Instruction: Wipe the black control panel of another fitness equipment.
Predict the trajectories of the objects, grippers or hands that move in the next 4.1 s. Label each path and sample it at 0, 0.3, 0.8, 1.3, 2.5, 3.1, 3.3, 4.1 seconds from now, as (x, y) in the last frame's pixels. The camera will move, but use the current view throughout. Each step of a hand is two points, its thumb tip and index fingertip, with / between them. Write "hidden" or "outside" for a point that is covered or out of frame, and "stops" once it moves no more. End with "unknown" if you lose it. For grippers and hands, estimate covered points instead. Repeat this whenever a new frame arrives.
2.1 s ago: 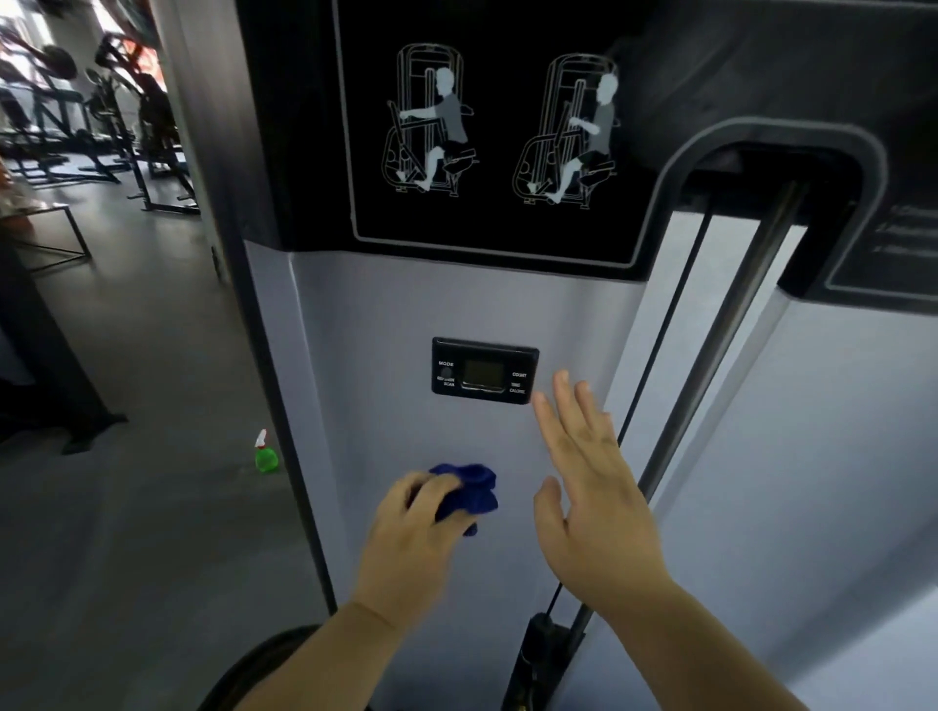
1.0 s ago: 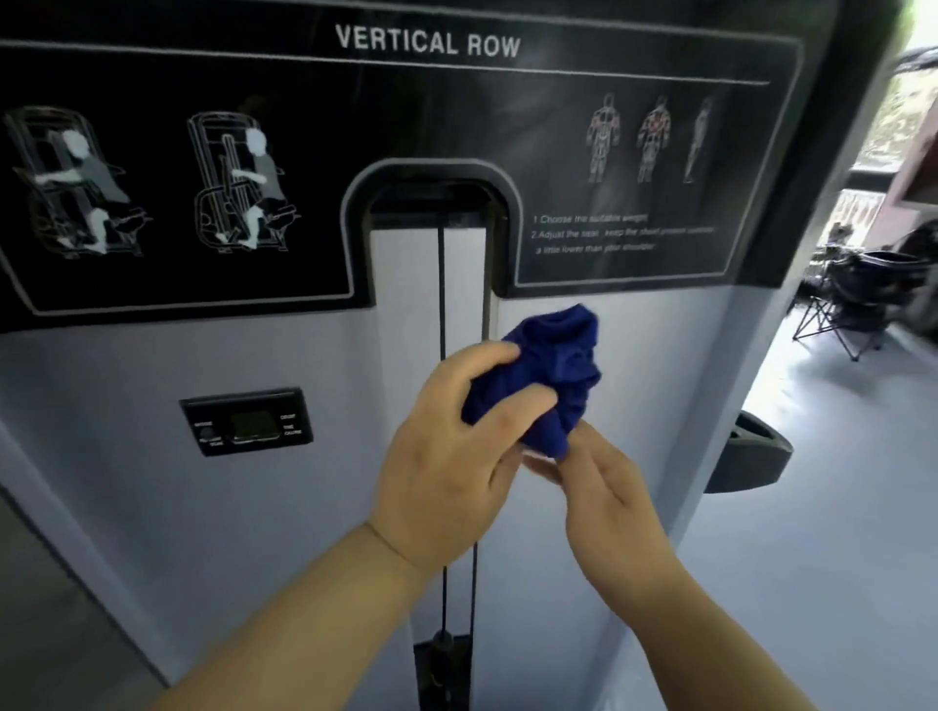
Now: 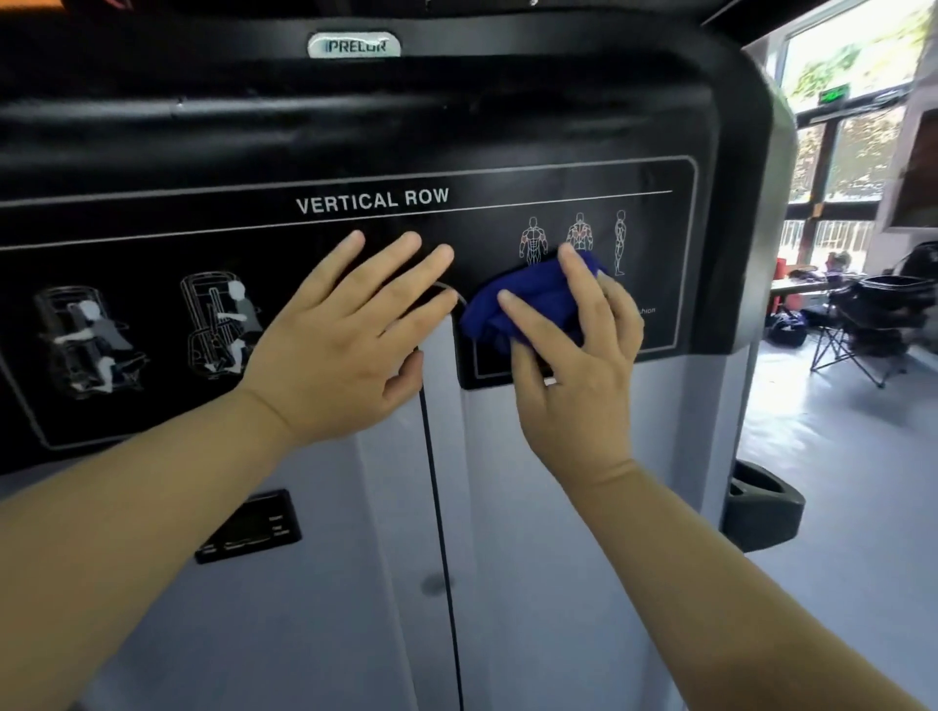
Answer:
blue cleaning cloth: (531, 303) (524, 434) (541, 450) (581, 440) (622, 351) (509, 481) (512, 514) (553, 509)
left hand: (413, 333)/(438, 278) (418, 339)/(452, 281) (416, 335)/(451, 280) (424, 341)/(457, 286) (479, 370)/(503, 294) (443, 404)/(471, 325) (448, 413)/(475, 332) (467, 428)/(487, 355)
right hand: (526, 329)/(514, 295) (509, 450)/(502, 429) (524, 466)/(522, 432) (564, 458)/(565, 425) (612, 365)/(618, 324) (493, 502)/(497, 465) (496, 529)/(502, 493) (538, 526)/(540, 495)

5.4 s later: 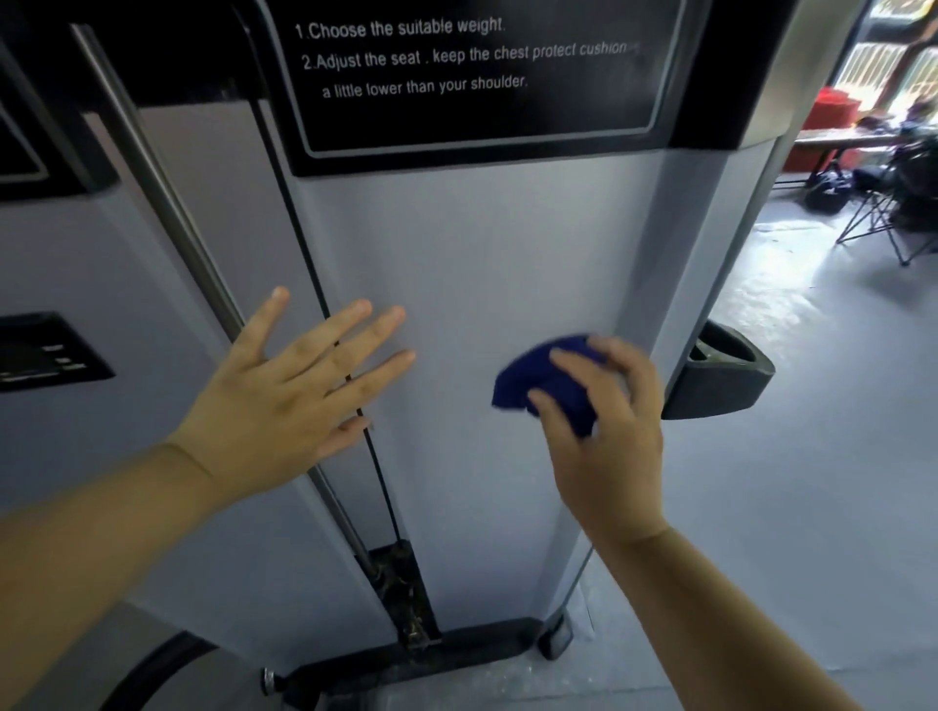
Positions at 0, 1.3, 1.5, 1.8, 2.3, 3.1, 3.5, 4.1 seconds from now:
blue cleaning cloth: (551, 381) (473, 455) (476, 427) (487, 460) (546, 447) (489, 515) (537, 524) (410, 555)
left hand: (365, 395)/(399, 328) (370, 416)/(376, 363) (375, 423)/(379, 376) (405, 470)/(406, 417) (431, 503)/(429, 460) (449, 521)/(465, 505) (465, 524)/(487, 505) (406, 548)/(418, 545)
right hand: (540, 393)/(557, 354) (463, 458)/(466, 432) (463, 429)/(468, 405) (481, 461)/(488, 439) (538, 453)/(558, 426) (483, 516)/(498, 501) (533, 529)/(536, 518) (402, 562)/(399, 554)

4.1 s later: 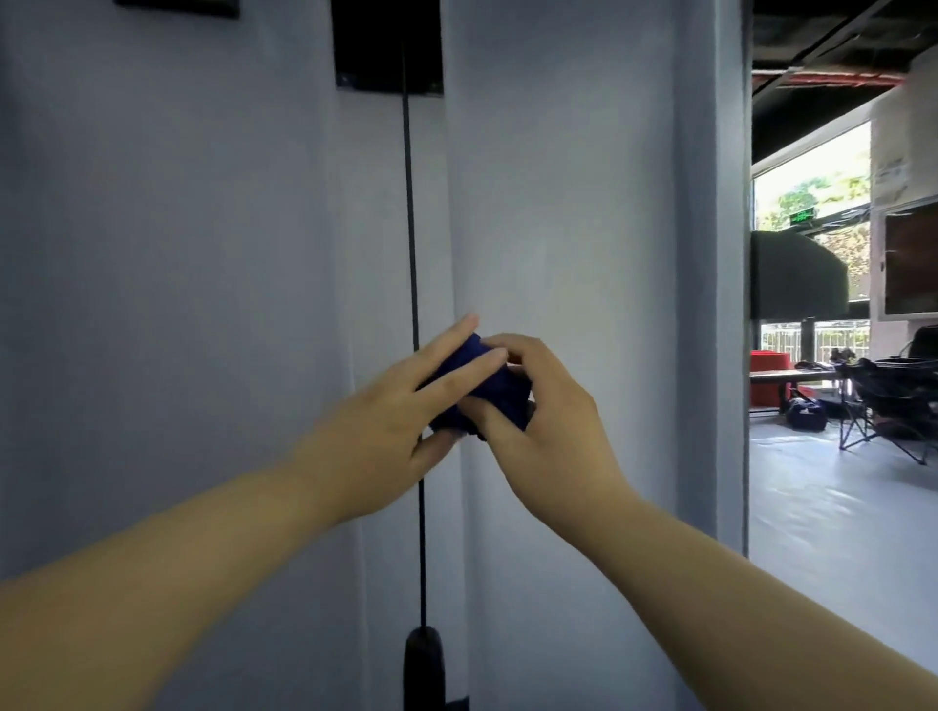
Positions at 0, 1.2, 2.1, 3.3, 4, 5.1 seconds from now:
blue cleaning cloth: (479, 387) (131, 373) (132, 575) (268, 455) (393, 461) (531, 350)
left hand: (465, 425)/(495, 347) (100, 405)/(131, 368) (74, 593)/(145, 582) (240, 496)/(287, 451) (378, 491)/(395, 480) (530, 383)/(536, 344)
right hand: (469, 394)/(471, 340) (291, 387)/(276, 316) (254, 469)/(231, 387) (378, 482)/(376, 405) (543, 504)/(546, 430) (631, 552)/(650, 483)

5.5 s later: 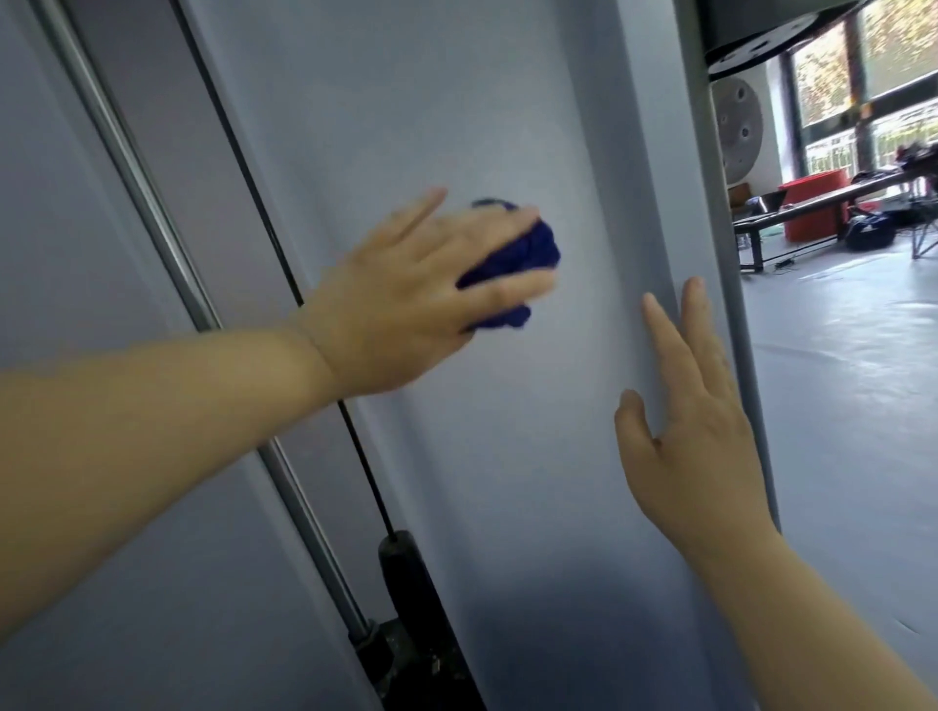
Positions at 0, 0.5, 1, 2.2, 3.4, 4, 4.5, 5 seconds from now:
blue cleaning cloth: (507, 264) (580, 248) (571, 281) (519, 500) (256, 594) (93, 479) outside outside
left hand: (481, 295)/(527, 255) (552, 276)/(594, 221) (553, 324)/(579, 293) (501, 530)/(526, 508) (194, 631)/(251, 611) (84, 524)/(111, 499) outside outside
right hand: (630, 394)/(653, 289) (661, 403)/(688, 298) (657, 405)/(697, 309) (594, 481)/(582, 394) (321, 588)/(278, 504) (271, 567)/(225, 481) (233, 615)/(169, 542) (278, 649)/(204, 582)

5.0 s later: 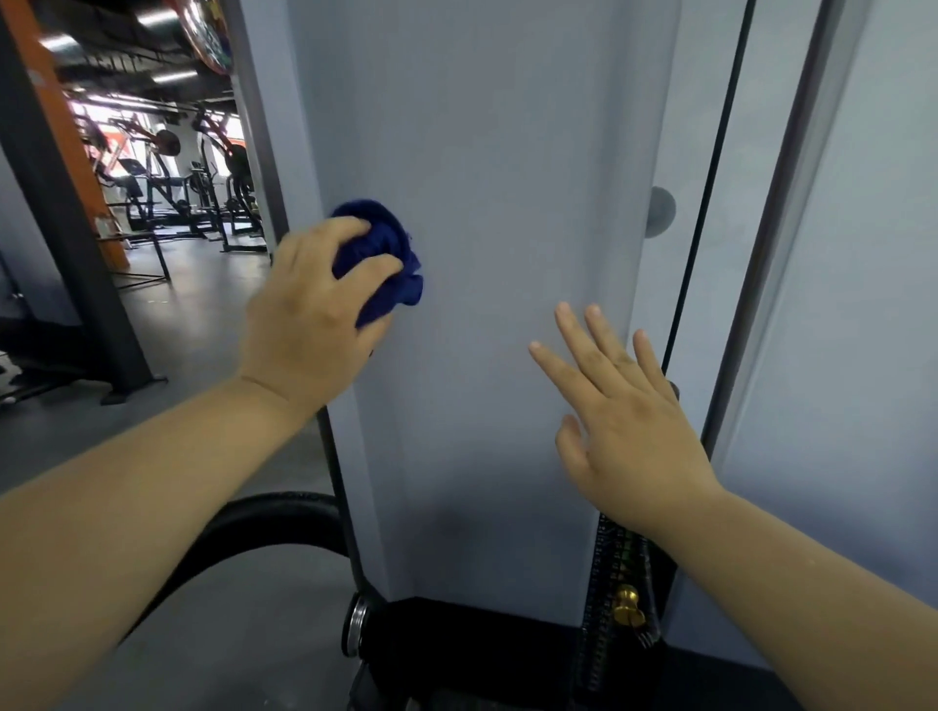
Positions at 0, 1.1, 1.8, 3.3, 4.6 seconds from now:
blue cleaning cloth: (375, 264) (513, 451) (606, 378) outside (875, 610)
left hand: (383, 291)/(382, 260) (502, 473)/(526, 430) (579, 396)/(621, 374) outside (850, 628)/(902, 628)
right hand: (570, 418)/(539, 337) (616, 472)/(582, 393) (767, 473)/(735, 384) outside outside

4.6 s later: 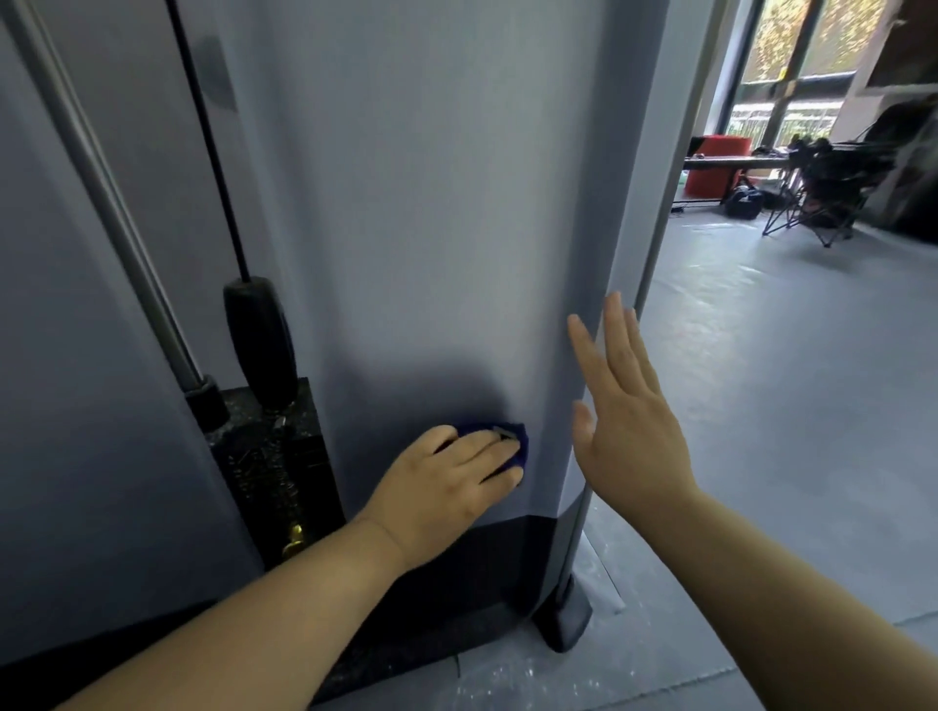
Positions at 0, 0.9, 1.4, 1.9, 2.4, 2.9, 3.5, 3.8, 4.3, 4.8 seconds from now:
blue cleaning cloth: (490, 450) (364, 465) (153, 513) (56, 533) outside (72, 640) (144, 586) (220, 558) (253, 571) (398, 504)
left hand: (473, 473)/(508, 456) (342, 492)/(380, 476) (93, 542)/(147, 527) outside/(59, 536) outside (26, 690)/(32, 682) (101, 621)/(120, 612) (186, 594)/(202, 580) (219, 610)/(246, 593) (376, 518)/(393, 516)
right hand: (587, 399)/(585, 307) (479, 401)/(458, 307) (228, 458)/(143, 361) (179, 443)/(75, 345) (158, 494)/(52, 414) (165, 509)/(64, 440) (232, 506)/(144, 443) (282, 486)/(212, 423) (431, 475)/(377, 401) (494, 467)/(466, 383)

